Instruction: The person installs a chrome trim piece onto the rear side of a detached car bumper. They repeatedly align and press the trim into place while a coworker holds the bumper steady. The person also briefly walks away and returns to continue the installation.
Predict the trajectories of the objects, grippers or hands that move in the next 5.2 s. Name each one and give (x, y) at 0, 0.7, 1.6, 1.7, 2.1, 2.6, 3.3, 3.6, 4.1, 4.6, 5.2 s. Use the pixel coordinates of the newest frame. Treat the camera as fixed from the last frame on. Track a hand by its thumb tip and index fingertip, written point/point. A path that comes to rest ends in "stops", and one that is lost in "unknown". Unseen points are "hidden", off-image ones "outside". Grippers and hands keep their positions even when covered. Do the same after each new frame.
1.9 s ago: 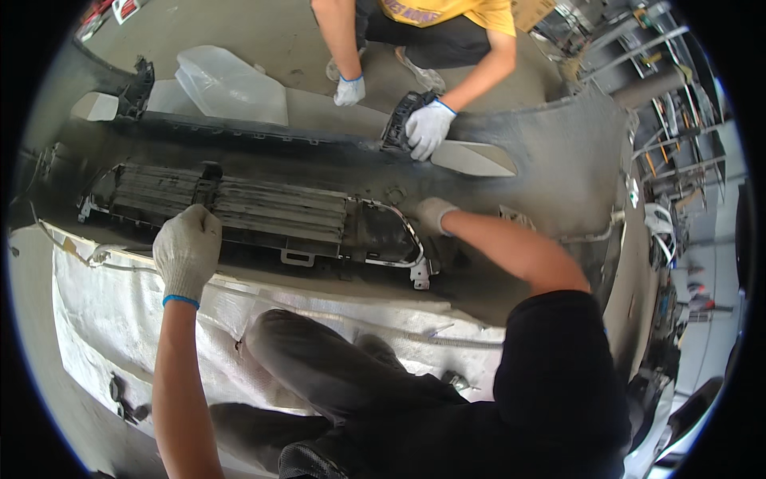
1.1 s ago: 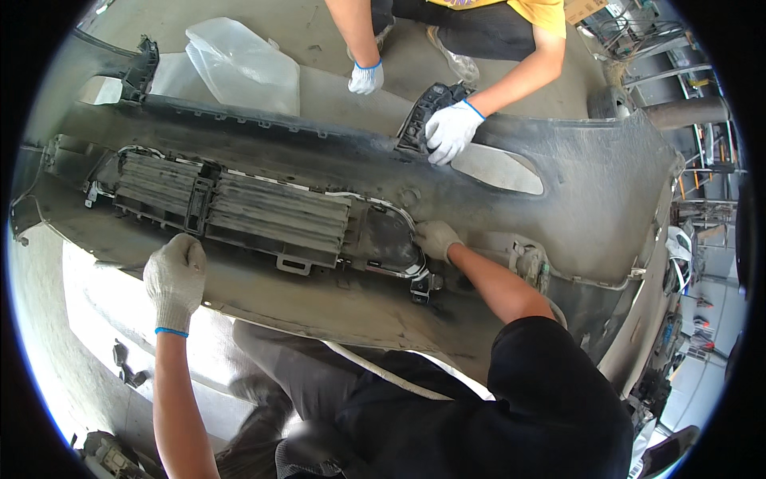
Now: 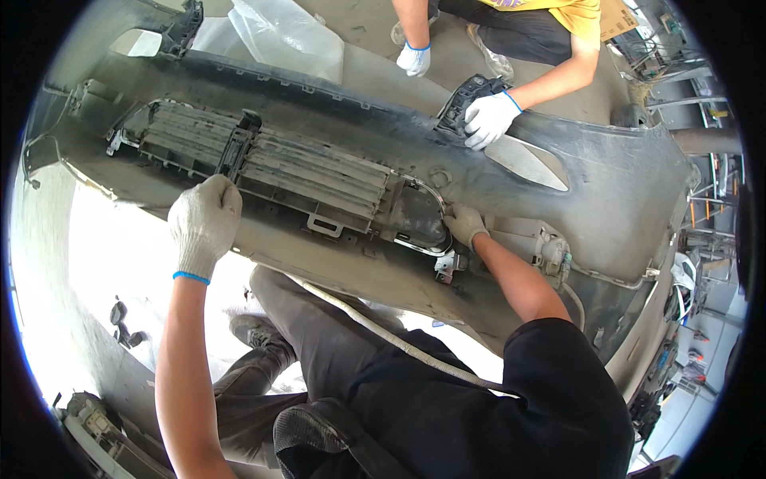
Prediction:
white car bumper with grille and chrome trim: (323, 186) (333, 184) (340, 186) (341, 186) (338, 184) (339, 186) (339, 186) (337, 185) (335, 185) (332, 178) (289, 153)
left hand: (229, 190)/(227, 194) (229, 189)/(228, 195) (225, 186)/(225, 187) (225, 186)/(224, 187) (227, 190)/(224, 194) (228, 186)/(227, 192) (228, 187)/(226, 190) (225, 186)/(225, 190) (224, 188)/(225, 188) (229, 183)/(227, 183) (240, 255)/(242, 237)
right hand: (445, 216)/(449, 217) (450, 217)/(450, 214) (444, 220)/(447, 218) (444, 220)/(447, 219) (445, 220)/(448, 218) (444, 221)/(447, 220) (443, 222)/(448, 221) (440, 217)/(446, 219) (419, 246)/(430, 208) (411, 240)/(422, 207) (396, 202)/(391, 170)

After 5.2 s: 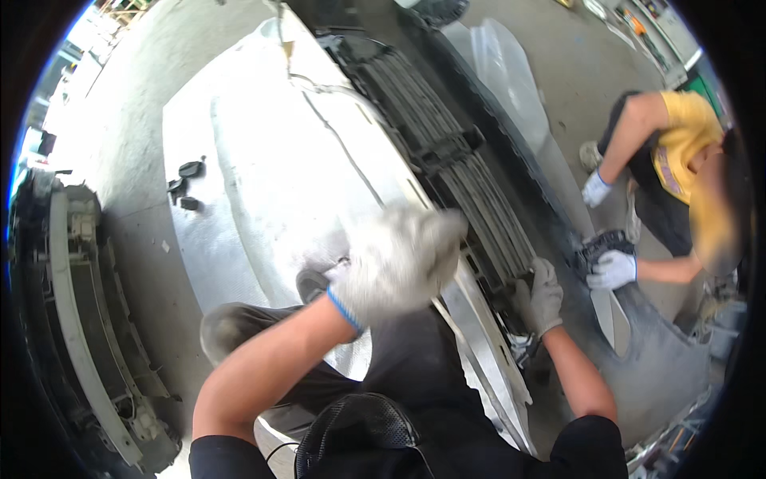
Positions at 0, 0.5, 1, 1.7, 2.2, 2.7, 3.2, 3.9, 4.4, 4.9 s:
white car bumper with grille and chrome trim: (467, 186) (467, 141) outside stops
left hand: (436, 244)/(446, 232) (406, 302)/(404, 303) (225, 346)/(232, 347) (93, 270)/(100, 277) (95, 166)/(93, 173) (86, 54)/(89, 55) outside outside outside outside
right hand: (515, 283)/(528, 257) (515, 258)/(513, 235) (489, 150)/(505, 164) (274, 18)/(298, 26) outside outside outside outside outside outside

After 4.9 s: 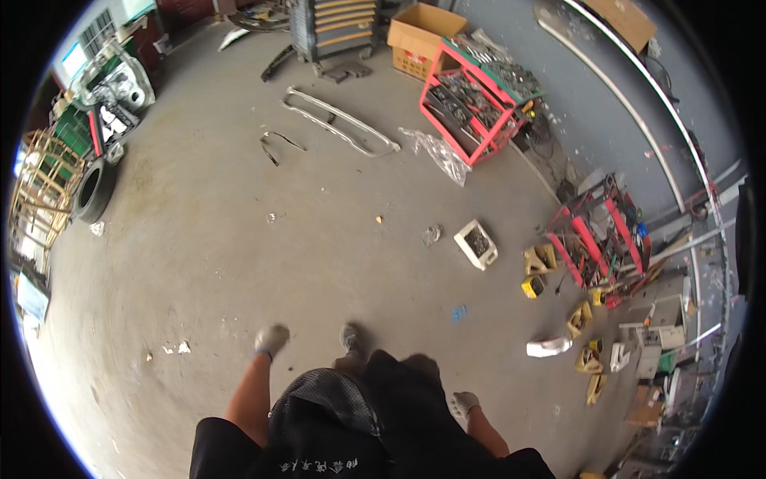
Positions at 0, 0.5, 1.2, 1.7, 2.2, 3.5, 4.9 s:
small metal screw: hidden hidden (242, 213) (242, 213) hidden (172, 303) hidden
left hand: (284, 333)/(286, 335) (273, 325)/(272, 331) (319, 375)/(326, 376) (226, 305)/(225, 304) (241, 284)/(241, 285) (190, 309)/(188, 306) outside
right hand: (453, 395)/(451, 398) (444, 319)/(444, 326) (317, 180)/(321, 179) (217, 258)/(216, 255) (221, 279)/(222, 279) (180, 301)/(179, 301) outside

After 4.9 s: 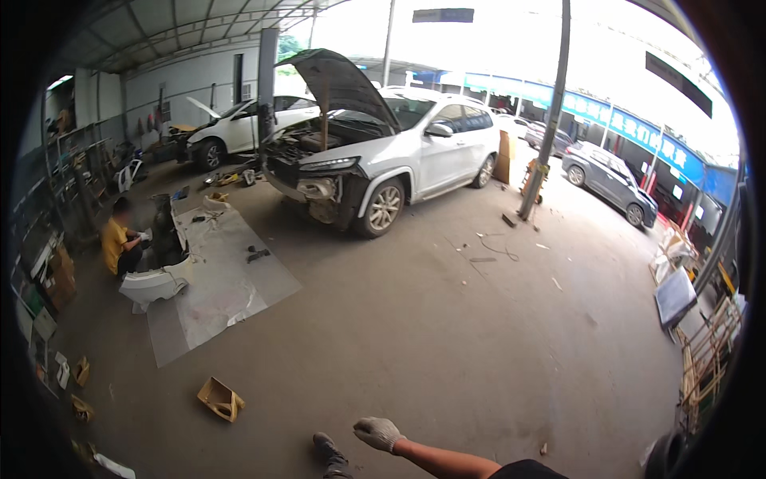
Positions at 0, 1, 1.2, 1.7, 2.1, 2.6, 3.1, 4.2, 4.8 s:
white car bumper with grille and chrome trim: (165, 245) (165, 245) (165, 245) (165, 245) (165, 245) (165, 245) (165, 245) (178, 267) (179, 267)
left hand: outside (240, 388)/(245, 392) (235, 338)/(237, 342) (195, 264)/(197, 270) (223, 284)/(228, 286) (197, 249)/(203, 251) (195, 263)/(200, 263) stops
right hand: (355, 432)/(357, 428) (338, 284)/(340, 287) (299, 238)/(300, 241) (306, 258)/(309, 260) (241, 196)/(243, 197) (189, 213)/(189, 214) (173, 260)/(173, 262) (176, 293)/(177, 296) (177, 293)/(178, 297)

